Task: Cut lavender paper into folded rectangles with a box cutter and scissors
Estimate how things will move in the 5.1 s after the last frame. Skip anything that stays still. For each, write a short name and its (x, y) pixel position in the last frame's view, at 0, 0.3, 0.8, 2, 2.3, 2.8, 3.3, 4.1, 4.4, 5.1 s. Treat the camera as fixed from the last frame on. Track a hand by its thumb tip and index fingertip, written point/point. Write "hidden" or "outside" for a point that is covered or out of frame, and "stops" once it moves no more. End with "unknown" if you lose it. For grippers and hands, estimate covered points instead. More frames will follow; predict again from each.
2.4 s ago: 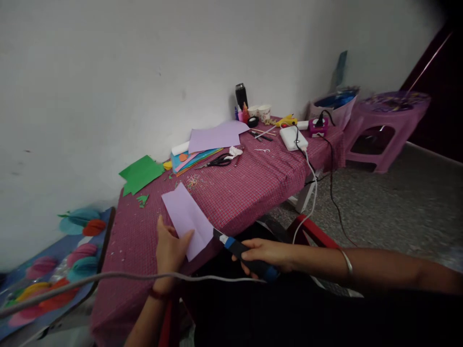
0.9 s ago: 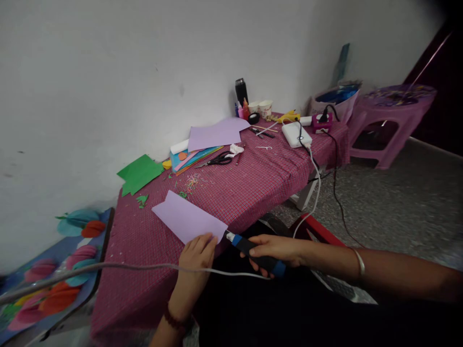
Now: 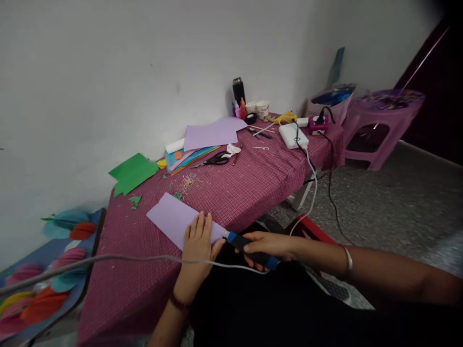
blue and black box cutter: (249, 249) (255, 244) (249, 244) (247, 258) (249, 255) (248, 256) (252, 258) (250, 258) (251, 255) (251, 255)
folded lavender paper: (184, 223) (183, 220) (181, 220) (185, 222) (184, 222) (180, 231) (184, 233) (186, 235) (184, 229) (197, 236)
left hand: (221, 236)/(212, 215) (223, 239)/(215, 217) (219, 240)/(209, 217) (203, 254)/(208, 239) (203, 254)/(210, 248) (210, 256)/(215, 258) (197, 262)/(205, 263) (206, 268)/(212, 272) (207, 266)/(215, 265) (195, 220)/(187, 208)
right hand: (242, 249)/(238, 251) (250, 247)/(246, 250) (243, 247)/(240, 248) (239, 262)/(234, 259) (243, 260)/(237, 256) (242, 262)/(236, 258) (245, 265)/(238, 264) (244, 265)/(238, 262) (247, 261)/(240, 259) (244, 262)/(241, 258)

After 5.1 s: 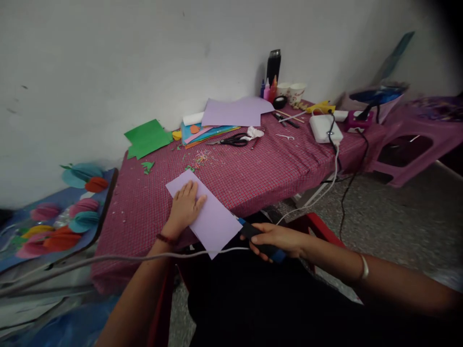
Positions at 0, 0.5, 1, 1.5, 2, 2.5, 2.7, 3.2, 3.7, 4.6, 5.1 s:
blue and black box cutter: (258, 238) (253, 232) (256, 232) (259, 235) (263, 227) (272, 221) (275, 216) (276, 206) (278, 196) (251, 170) (252, 172)
folded lavender paper: (204, 211) (203, 212) (201, 212) (202, 207) (198, 207) (198, 207) (196, 208) (200, 222) (193, 213) (183, 202) (186, 201)
left hand: (205, 195)/(198, 183) (204, 198)/(197, 184) (200, 196)/(198, 188) (232, 240)/(234, 215) (134, 252)/(136, 247) (192, 236)/(200, 241) (203, 228)/(205, 222) (175, 249)/(179, 242) unknown
right hand: (251, 243)/(245, 239) (246, 232)/(242, 231) (252, 231)/(246, 234) (253, 235)/(248, 237) (260, 231)/(252, 230) (271, 225)/(260, 225) (273, 218)/(261, 217) (278, 195)/(264, 205) (275, 198)/(266, 193) (254, 174)/(251, 165) (255, 176)/(250, 168)

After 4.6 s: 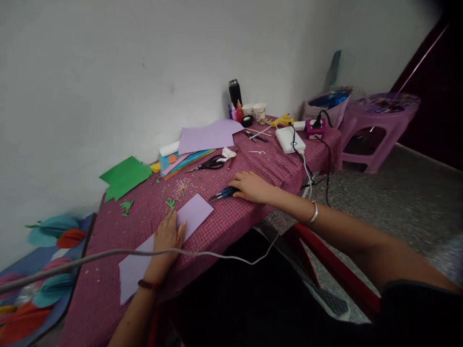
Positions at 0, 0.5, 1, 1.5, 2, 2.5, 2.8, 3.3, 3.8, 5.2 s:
blue and black box cutter: (230, 192) (231, 194) (229, 197) (229, 196) (230, 200) (229, 205) (228, 204) (229, 203) (239, 191) (246, 183)
folded lavender paper: (163, 243) (166, 241) (166, 241) (164, 237) (164, 241) (162, 242) (171, 236) (169, 252) (187, 236) (200, 233)
left hand: (184, 222)/(177, 212) (183, 222)/(177, 212) (185, 223)/(179, 214) (207, 217)/(210, 199) (204, 212)/(208, 199) (202, 212)/(207, 199) (173, 222)/(165, 209) (170, 239)/(162, 239) (187, 217)/(183, 223) (217, 219)/(218, 200)
right hand: (233, 196)/(230, 187) (234, 198)/(229, 191) (231, 201)/(223, 196) (230, 201)/(223, 196) (232, 205)/(226, 199) (230, 210)/(224, 204) (230, 210)/(224, 204) (231, 207)/(225, 201) (241, 196)/(235, 190) (250, 186)/(239, 183)

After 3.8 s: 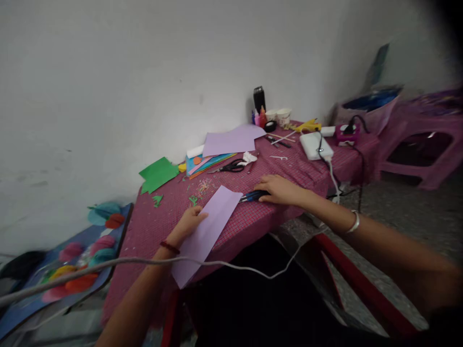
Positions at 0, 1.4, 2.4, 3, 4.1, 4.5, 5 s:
blue and black box cutter: (258, 195) (264, 188) (261, 195) (257, 199) (254, 206) (249, 208) (247, 211)
folded lavender paper: (207, 230) (220, 228) stops
left hand: (207, 214)/(203, 219) (235, 218)/(236, 201) (232, 216)/(236, 201) (232, 215)/(237, 203) (225, 219)/(227, 203) (216, 231)/(219, 215) (216, 231)/(219, 215)
right hand: (259, 200)/(253, 193) (269, 191)/(258, 187) (267, 197)/(254, 193) (261, 202)/(251, 198) (259, 209)/(248, 205) (254, 210)/(242, 207) (251, 215)/(238, 211)

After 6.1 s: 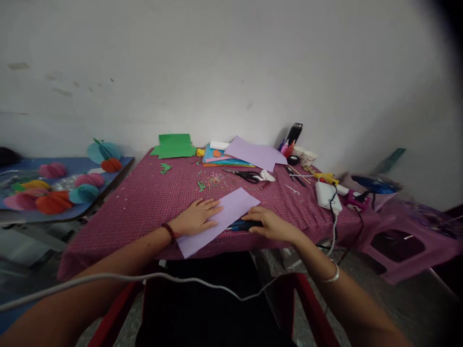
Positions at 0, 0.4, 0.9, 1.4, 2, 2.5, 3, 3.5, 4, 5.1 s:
blue and black box cutter: (246, 226) (241, 227) (235, 230) (283, 201) (294, 207) stops
folded lavender paper: (217, 221) (217, 219) (217, 220) (217, 220) (214, 218) (207, 210) (204, 210) (205, 214) (209, 208) (208, 207)
lavender paper rectangle: hidden hidden hidden hidden hidden hidden hidden (210, 195) (208, 225) (282, 170)
right hand: (249, 230)/(240, 222) (245, 231)/(235, 224) (240, 236)/(230, 227) (283, 207)/(281, 197) (239, 212)/(233, 207) (231, 213)/(226, 214) (248, 211)/(250, 214) (261, 199)/(262, 201) (266, 208)/(261, 199) (311, 194)/(315, 193)

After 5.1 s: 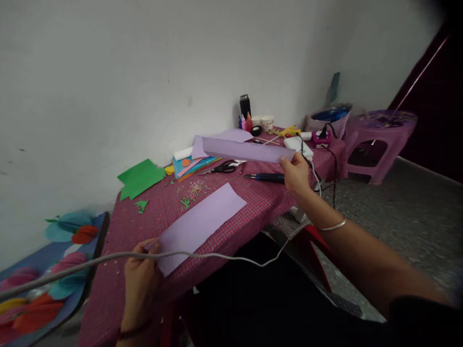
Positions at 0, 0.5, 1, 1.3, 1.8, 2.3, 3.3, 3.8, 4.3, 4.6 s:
folded lavender paper: (200, 224) (208, 232) (199, 241) (206, 242) (206, 238) (205, 240) (212, 236) (207, 240) (199, 240) (201, 242)
lavender paper rectangle: (247, 151) (241, 175) stops
left hand: (162, 246)/(159, 242) (161, 248)/(158, 247) (162, 254)/(158, 253) (161, 260)/(147, 244) (182, 273)/(190, 268) (174, 264)/(171, 273) (167, 263)/(167, 256) (167, 265)/(170, 266) (218, 248)/(213, 228) (241, 247)/(234, 222)
right hand: (281, 159)/(283, 157) (269, 183)/(253, 164) (245, 242)/(221, 222) (232, 229)/(230, 233) (245, 222)/(239, 224) (238, 209)/(236, 204) (242, 206)/(237, 197) stops

